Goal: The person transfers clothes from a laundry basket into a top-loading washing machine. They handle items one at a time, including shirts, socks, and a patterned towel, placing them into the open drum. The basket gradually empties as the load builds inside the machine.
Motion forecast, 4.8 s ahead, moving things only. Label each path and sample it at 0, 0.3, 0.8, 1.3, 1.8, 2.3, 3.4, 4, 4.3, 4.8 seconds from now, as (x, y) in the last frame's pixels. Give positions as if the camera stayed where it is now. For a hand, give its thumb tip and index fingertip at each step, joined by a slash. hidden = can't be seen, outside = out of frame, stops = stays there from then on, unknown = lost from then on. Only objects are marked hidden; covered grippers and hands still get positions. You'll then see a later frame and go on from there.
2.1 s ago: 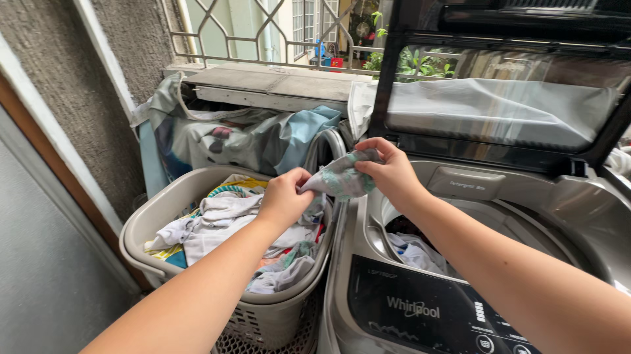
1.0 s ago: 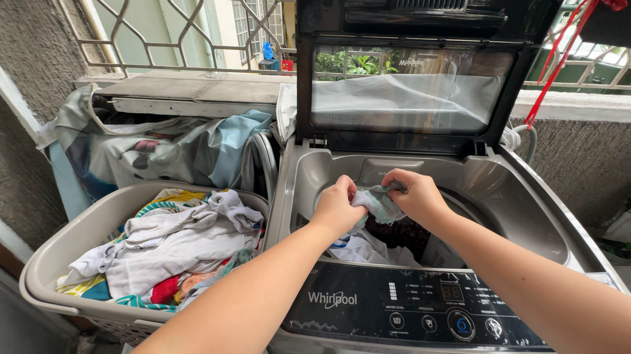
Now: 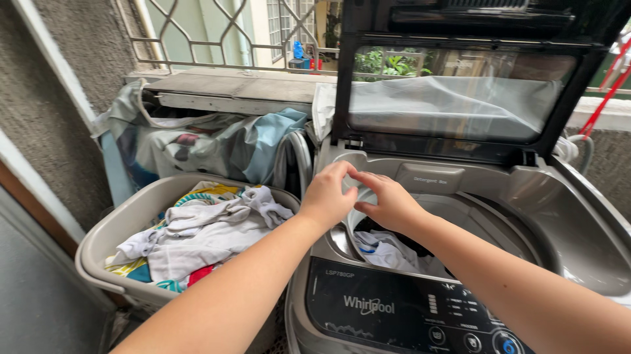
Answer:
white sock: (262, 203) (262, 203) (259, 199) (256, 195) (257, 195) (259, 182) (308, 160) (392, 179) (430, 192) (450, 202)
left hand: (354, 187)/(352, 174) (300, 178)/(297, 164) (254, 209)/(252, 193) (268, 227)/(269, 207) (270, 226)/(269, 212) (252, 187)/(250, 180) (304, 175)/(307, 149) (368, 189)/(373, 167) (399, 204)/(408, 180) (408, 232)/(417, 195)
right hand: (356, 208)/(352, 173) (312, 204)/(304, 170) (277, 216)/(263, 186) (277, 216)/(266, 196) (277, 215)/(270, 198) (261, 206)/(260, 163) (323, 175)/(329, 168) (411, 189)/(414, 180) (452, 202)/(454, 194) (475, 213)/(482, 207)

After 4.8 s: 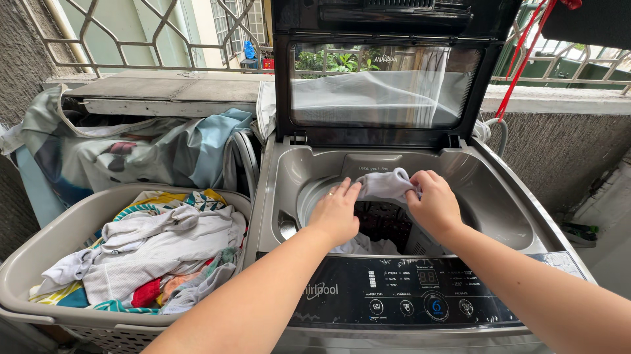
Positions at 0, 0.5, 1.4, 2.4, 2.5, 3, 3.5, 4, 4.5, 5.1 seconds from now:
white ankle sock: (200, 290) (200, 290) (200, 290) (208, 284) (203, 281) (191, 245) (216, 200) (281, 185) (345, 180) (382, 174)
left hand: (351, 217)/(356, 182) (339, 221)/(342, 187) (228, 213)/(217, 180) (191, 295)/(195, 289) (186, 284)/(192, 280) (183, 229)/(194, 219) (207, 222)/(200, 204) (245, 194)/(244, 190) (313, 192)/(319, 186) (360, 211)/(367, 183)
right hand: (407, 191)/(413, 185) (374, 225)/(378, 197) (237, 225)/(233, 185) (192, 256)/(186, 216) (194, 256)/(188, 217) (210, 249)/(194, 207) (229, 186)/(231, 176) (300, 175)/(301, 167) (368, 175)/(355, 166) (405, 182)/(393, 172)

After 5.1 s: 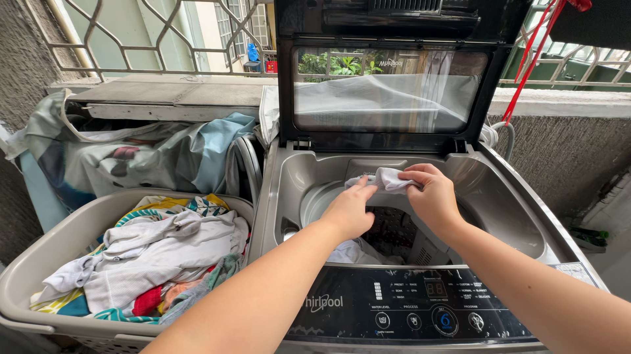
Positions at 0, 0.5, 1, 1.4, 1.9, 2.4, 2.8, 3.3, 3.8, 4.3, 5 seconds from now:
white sock with black lettering: (151, 233) (151, 233) (151, 233) (151, 233) (151, 233) (151, 233) (151, 233) (146, 231) (163, 237) (174, 213) (221, 199)
left hand: (367, 217)/(374, 188) (349, 228)/(350, 192) (291, 219)/(293, 189) (235, 236)/(232, 212) (174, 274)/(168, 252) (143, 279)/(136, 256) (152, 267)/(149, 244) (152, 264)/(141, 249) (132, 229)/(135, 223) (152, 202)/(155, 197) (213, 225)/(190, 183)
right hand: (411, 188)/(400, 177) (380, 229)/(377, 192) (332, 228)/(328, 192) (281, 231)/(275, 193) (212, 243)/(198, 211) (184, 263)/(169, 233) (192, 266)/(175, 235) (194, 269)/(179, 239) (182, 261)/(172, 223) (164, 240)/(181, 198) (221, 198)/(219, 187)

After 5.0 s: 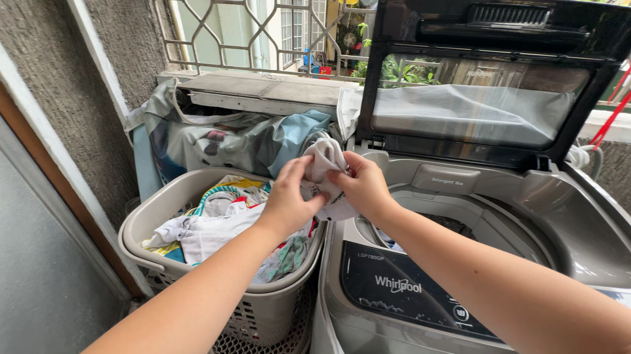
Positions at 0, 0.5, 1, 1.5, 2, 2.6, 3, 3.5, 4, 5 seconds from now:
white sock with black lettering: (330, 175) (389, 179) (425, 190) (448, 207) (440, 239) hidden hidden hidden hidden hidden
grey and mint patterned sock: (287, 258) (287, 258) (287, 258) (287, 258) (287, 258) (287, 258) (287, 258) (284, 255) (284, 251) (346, 171)
left hand: (323, 196)/(311, 157) (379, 197)/(377, 179) (410, 207)/(413, 192) (429, 226)/(440, 205) (421, 231)/(426, 199) (366, 206)/(373, 175) (283, 223)/(282, 204) (270, 251)/(266, 240) (267, 243)/(265, 235) (341, 169)/(341, 159)
right hand: (330, 174)/(328, 165) (390, 177)/(388, 171) (426, 191)/(425, 182) (454, 205)/(452, 198) (447, 234)/(453, 195) (369, 197)/(372, 168) (308, 231)/(300, 211) (297, 233)/(295, 213) (296, 228)/(292, 198) (356, 174)/(354, 166)

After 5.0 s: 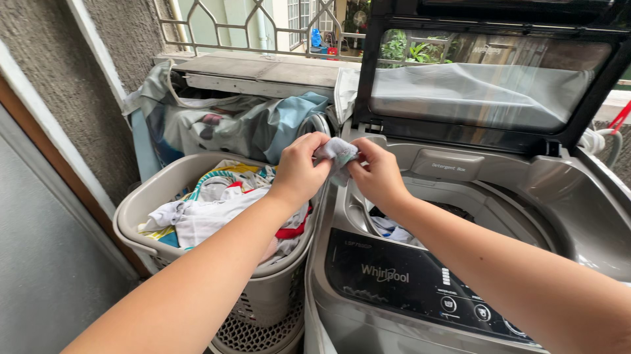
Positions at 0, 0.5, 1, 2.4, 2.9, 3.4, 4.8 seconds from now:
grey and mint patterned sock: (337, 157) (421, 163) (457, 194) hidden hidden hidden hidden
white shirt with red trim: (219, 215) (219, 215) (219, 215) (219, 215) (219, 215) (242, 205) (258, 188)
left hand: (331, 156)/(331, 144) (403, 164)/(405, 151) (437, 197)/(441, 178) (293, 180)/(285, 156) (259, 214)/(247, 177) (232, 225)/(237, 214) (243, 137)/(245, 134)
right hand: (347, 161)/(346, 152) (421, 174)/(420, 155) (459, 200)/(451, 179) (317, 189)/(316, 150) (270, 205)/(267, 158) (255, 214)/(251, 170) (303, 124)/(294, 117)

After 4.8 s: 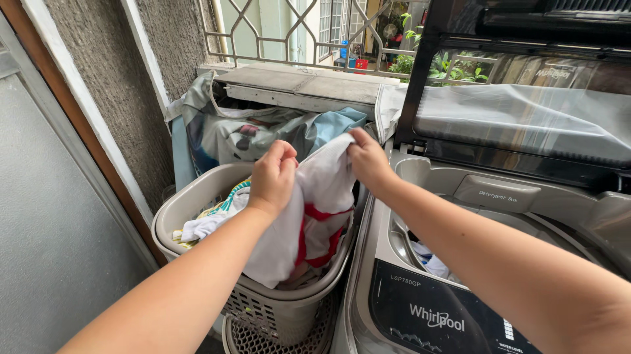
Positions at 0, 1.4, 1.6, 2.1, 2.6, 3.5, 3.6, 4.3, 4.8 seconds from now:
white shirt with red trim: (301, 211) (419, 204) (427, 208) (437, 207) (437, 213) (461, 226) (466, 226) (557, 244) (508, 283)
left hand: (289, 157)/(292, 154) (416, 167)/(414, 161) (436, 168)/(434, 161) (395, 236)/(390, 158) (383, 203)/(391, 188) (448, 191)/(466, 176) (458, 196)/(473, 172) (468, 232)/(481, 183) (459, 242)/(468, 194)
right hand: (349, 145)/(340, 138) (430, 199)/(440, 114) (423, 202)/(418, 146) (466, 178)/(454, 161) (492, 202)/(481, 177) (440, 210)/(448, 170) (449, 206)/(454, 178) (573, 207)/(576, 187) (512, 263)/(518, 217)

